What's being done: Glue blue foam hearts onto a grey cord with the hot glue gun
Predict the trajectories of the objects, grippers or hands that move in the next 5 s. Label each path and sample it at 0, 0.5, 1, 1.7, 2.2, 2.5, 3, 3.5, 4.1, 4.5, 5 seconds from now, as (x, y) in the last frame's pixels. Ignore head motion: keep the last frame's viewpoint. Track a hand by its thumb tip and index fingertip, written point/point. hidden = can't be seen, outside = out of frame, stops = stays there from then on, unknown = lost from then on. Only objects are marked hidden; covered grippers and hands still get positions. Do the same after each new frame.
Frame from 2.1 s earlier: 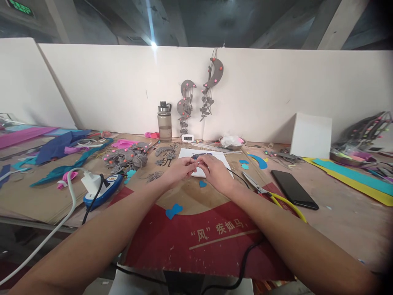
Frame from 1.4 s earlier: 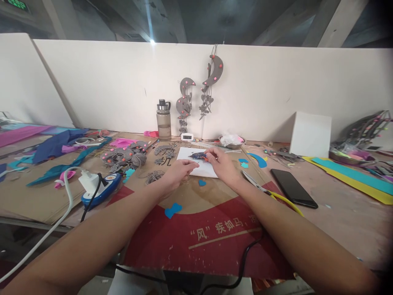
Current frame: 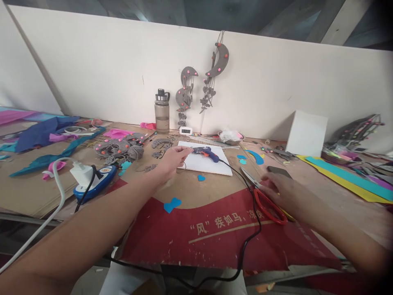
red and yellow scissors: (263, 195) (269, 190) (242, 156) (216, 171) (214, 173) (213, 173) (217, 168) (263, 175) (258, 178) (262, 181) (262, 181)
piece of grey cord: (185, 165) (184, 165) (185, 163) (186, 159) (186, 161) (185, 161) (184, 162) (183, 162) (186, 160) (192, 157) (197, 179)
left hand: (196, 149)/(190, 154) (195, 149)/(189, 154) (193, 148)/(189, 152) (193, 145)/(191, 149) (193, 149)/(193, 152) (194, 149)/(192, 153) (192, 146)/(190, 150) (191, 146)/(189, 151) (193, 147)/(194, 149) (197, 150)/(197, 151) (202, 169)/(202, 171)
right hand: (261, 186)/(261, 184) (273, 200)/(273, 188) (235, 170)/(235, 144) (208, 172)/(206, 169) (206, 174)/(205, 174) (206, 174)/(205, 173) (210, 171)/(208, 165) (260, 174)/(261, 174) (254, 173)/(255, 170) (202, 153)/(200, 153) (203, 177)/(200, 179)

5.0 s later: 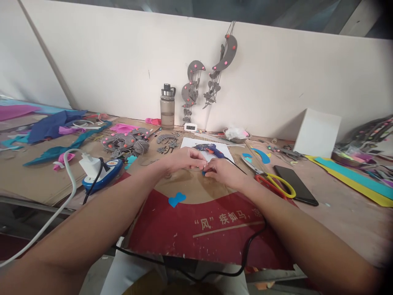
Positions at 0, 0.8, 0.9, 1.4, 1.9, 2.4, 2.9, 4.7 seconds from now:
small blue foam heart: (204, 173) (209, 154) (207, 156) (195, 145) (190, 140) (194, 146) (190, 140) hidden
piece of grey cord: (201, 175) (200, 179) (200, 179) (197, 176) (197, 180) (199, 175) (210, 157) (287, 115)
left hand: (208, 164)/(207, 167) (208, 153)/(206, 160) (207, 153)/(205, 157) (195, 144)/(192, 144) (191, 140)/(189, 140) (196, 146)/(193, 147) (190, 140)/(188, 140) (161, 150)/(159, 145)
right hand: (207, 173)/(204, 175) (214, 153)/(206, 152) (212, 154)/(204, 153) (215, 151)/(211, 149) (201, 176)/(197, 180) (199, 173)/(200, 176) (212, 149)/(216, 151) (271, 123)/(278, 126)

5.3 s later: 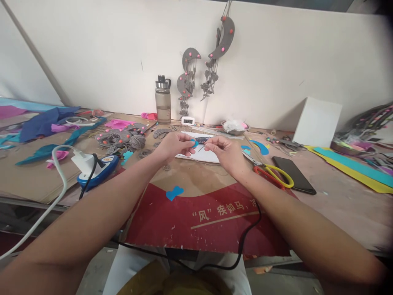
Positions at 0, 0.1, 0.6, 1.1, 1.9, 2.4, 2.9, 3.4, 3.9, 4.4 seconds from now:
blue hot glue gun: (203, 140) (203, 140) (203, 140) (203, 140) (203, 140) (203, 140) (207, 138) (214, 118) (224, 117) (235, 105)
small blue foam heart: (196, 143) (199, 147) (202, 148) (203, 152) (181, 132) (186, 134) (190, 155) (192, 157) (194, 151) (193, 157)
piece of grey cord: (203, 148) (204, 147) (205, 150) (206, 149) (198, 145) (208, 143) (208, 155) stops
left hand: (198, 144)/(195, 144) (201, 146)/(198, 147) (203, 149)/(204, 150) (207, 150)/(206, 152) (182, 133)/(181, 136) (189, 136)/(187, 140) (192, 160)/(194, 160) (192, 159)/(195, 160) (196, 152)/(196, 149) (192, 154)/(195, 153)
right hand: (206, 144)/(206, 146) (208, 143)/(208, 146) (207, 146)/(207, 147) (207, 146)/(208, 148) (209, 154)/(212, 163) (227, 138)/(224, 144) (209, 144)/(214, 145) (216, 136)/(217, 132) (222, 134)/(218, 135) (239, 119)/(225, 126)

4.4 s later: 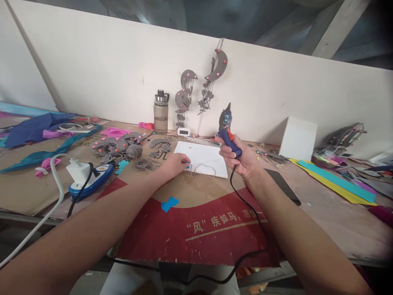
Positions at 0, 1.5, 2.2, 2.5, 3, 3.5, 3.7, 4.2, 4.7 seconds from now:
blue hot glue gun: (227, 129) (216, 135) (210, 141) (206, 142) (205, 145) stops
left hand: (187, 165)/(190, 164) (187, 151)/(188, 151) (206, 142)/(204, 143) (203, 143)/(202, 145) (199, 146)/(200, 145) (196, 147)/(196, 148) (197, 146)/(198, 146) stops
right hand: (231, 135)/(219, 140) (222, 137)/(220, 150) (214, 144)/(212, 154) (210, 147)/(206, 156) (211, 146)/(205, 154) (210, 149)/(206, 155) (211, 150)/(205, 155) (212, 149)/(205, 154) (210, 151)/(202, 158)

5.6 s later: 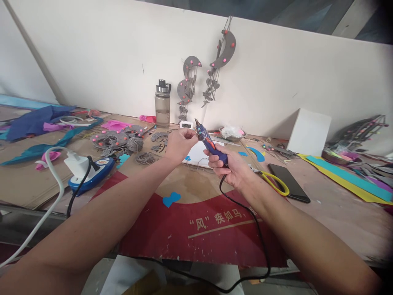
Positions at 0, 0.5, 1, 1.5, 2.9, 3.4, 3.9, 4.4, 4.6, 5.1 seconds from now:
blue hot glue gun: (206, 139) (213, 137) (209, 138) (207, 140) (221, 131) (223, 128) (223, 129) (221, 131) stops
small grey-brown clump of glue and fibres: hidden hidden hidden (193, 137) (188, 134) (209, 160) (202, 176) (213, 175) (222, 184) (222, 184)
left hand: (197, 137)/(196, 140) (200, 132)/(200, 134) (201, 135)/(198, 138) (193, 135)/(192, 139) (188, 137)/(185, 137) (208, 162)/(209, 159) (200, 178)/(210, 182) (210, 179)/(215, 179) (212, 182)/(209, 180) (200, 130)/(200, 131)
right hand: (214, 146)/(208, 150) (219, 143)/(211, 146) (217, 145)/(209, 149) (216, 146)/(208, 149) (229, 138)/(221, 140) (231, 136)/(224, 139) (230, 137)/(223, 140) (229, 138)/(222, 141) (229, 137)/(222, 141) (227, 137)/(219, 142)

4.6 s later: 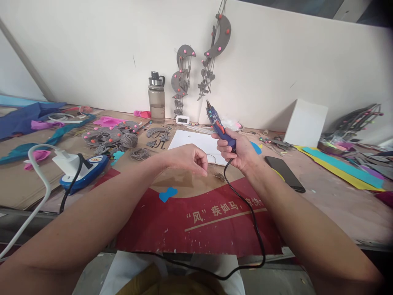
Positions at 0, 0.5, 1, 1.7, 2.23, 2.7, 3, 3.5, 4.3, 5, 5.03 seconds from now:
blue hot glue gun: (217, 122) (215, 124) (209, 125) (213, 134) (210, 138) (208, 141) (207, 143) (205, 147) (208, 143) (207, 146) (207, 146)
left hand: (208, 176)/(205, 173) (195, 123)/(195, 124) (197, 119)/(198, 115) (200, 129)/(197, 122) (194, 129)/(193, 134) (191, 139)/(193, 137) (187, 142)/(190, 144) (187, 145)/(189, 147) (186, 138)/(189, 141) (186, 149)/(190, 149) (186, 149)/(190, 149)
right hand: (225, 130)/(217, 134) (223, 129)/(214, 135) (219, 135)/(208, 142) (222, 135)/(210, 146) (218, 148)/(212, 139) (215, 148)/(210, 141) (213, 149)/(209, 145) (214, 152)/(208, 147) (218, 149)/(212, 144) (216, 152)/(209, 146) (216, 152)/(209, 146)

